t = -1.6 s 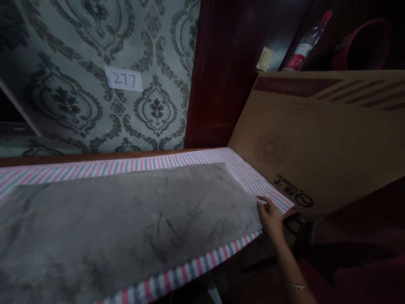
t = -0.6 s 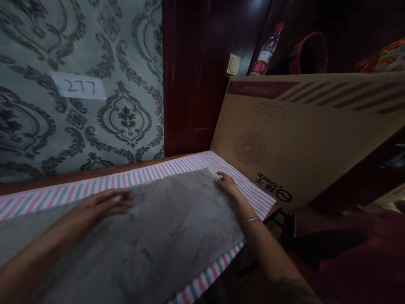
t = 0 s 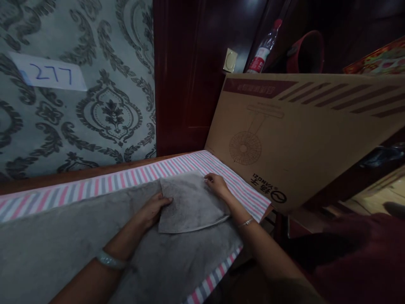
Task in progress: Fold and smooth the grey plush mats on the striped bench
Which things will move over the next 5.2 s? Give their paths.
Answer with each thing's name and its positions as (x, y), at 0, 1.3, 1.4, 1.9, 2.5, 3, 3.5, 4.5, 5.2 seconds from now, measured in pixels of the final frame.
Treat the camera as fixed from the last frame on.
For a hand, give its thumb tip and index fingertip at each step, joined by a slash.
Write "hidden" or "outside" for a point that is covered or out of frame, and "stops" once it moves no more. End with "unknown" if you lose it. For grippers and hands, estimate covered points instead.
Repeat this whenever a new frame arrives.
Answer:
grey plush mat: (101, 241) (99, 232) (100, 233) (102, 235) (109, 233) (110, 247) outside stops
left hand: (175, 201)/(175, 196) (175, 198)/(177, 191) (175, 198)/(177, 191) (169, 185)/(173, 179) (182, 207)/(184, 195) (183, 209)/(182, 193) (129, 232)/(135, 211) outside (99, 224)/(100, 206)
right hand: (205, 181)/(203, 179) (200, 175)/(198, 173) (195, 191)/(193, 186) (215, 179)/(213, 181) (217, 192)/(218, 187) (231, 204)/(229, 198) (177, 205)/(176, 192) (174, 205)/(175, 193) (141, 204)/(144, 191)

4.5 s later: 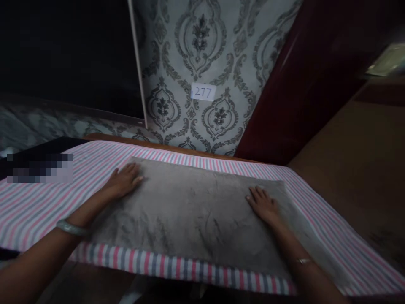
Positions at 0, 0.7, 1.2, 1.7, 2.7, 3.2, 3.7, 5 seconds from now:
left hand: (142, 177)/(141, 166) (199, 180)/(199, 170) (167, 169)/(166, 162) (140, 179)/(137, 174) unknown
right hand: (247, 196)/(249, 188) (223, 182)/(225, 173) (266, 191)/(268, 184) (284, 214)/(286, 204) (229, 224)/(227, 207) (229, 225)/(227, 208) (229, 226)/(227, 209) (247, 187)/(245, 179)

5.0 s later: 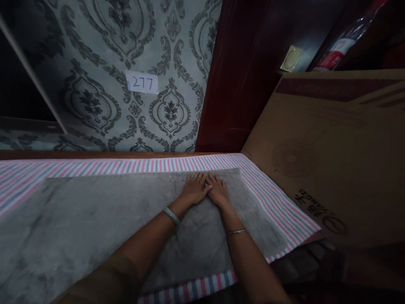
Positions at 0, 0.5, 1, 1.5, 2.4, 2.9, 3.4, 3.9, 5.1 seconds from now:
left hand: (211, 186)/(207, 176) (150, 187)/(148, 178) unknown
right hand: (206, 184)/(204, 176) (206, 185)/(204, 176) (211, 181)/(209, 171) (233, 179)/(230, 171) (233, 180)/(230, 172) (232, 181)/(229, 173) (220, 180)/(223, 171) (219, 178)/(220, 170) (188, 192)/(189, 179)

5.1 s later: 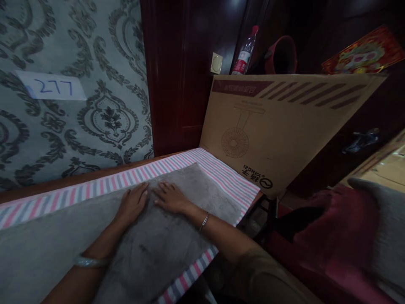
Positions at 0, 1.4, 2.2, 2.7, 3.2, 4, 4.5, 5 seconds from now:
left hand: (145, 192)/(148, 185) (150, 197)/(150, 187) (149, 195)/(150, 187) (149, 196)/(150, 189) (172, 216)/(169, 199) (33, 262)/(17, 251) (101, 228)/(96, 213) outside
right hand: (152, 204)/(152, 191) (182, 178)/(185, 169) (192, 196)/(190, 183) (173, 234)/(161, 222) (179, 191)/(178, 181) (177, 191)/(176, 181) (167, 196)/(166, 186) (167, 196)/(167, 185)

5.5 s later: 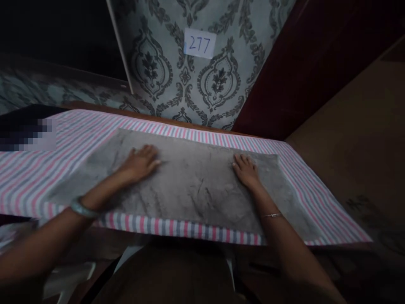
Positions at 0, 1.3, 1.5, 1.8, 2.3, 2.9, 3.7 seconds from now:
right hand: (233, 163)/(234, 156) (225, 179)/(223, 168) (238, 181)/(238, 170) (238, 185)/(239, 173) (238, 185)/(239, 172) (207, 254)/(198, 221) (242, 197)/(252, 182)

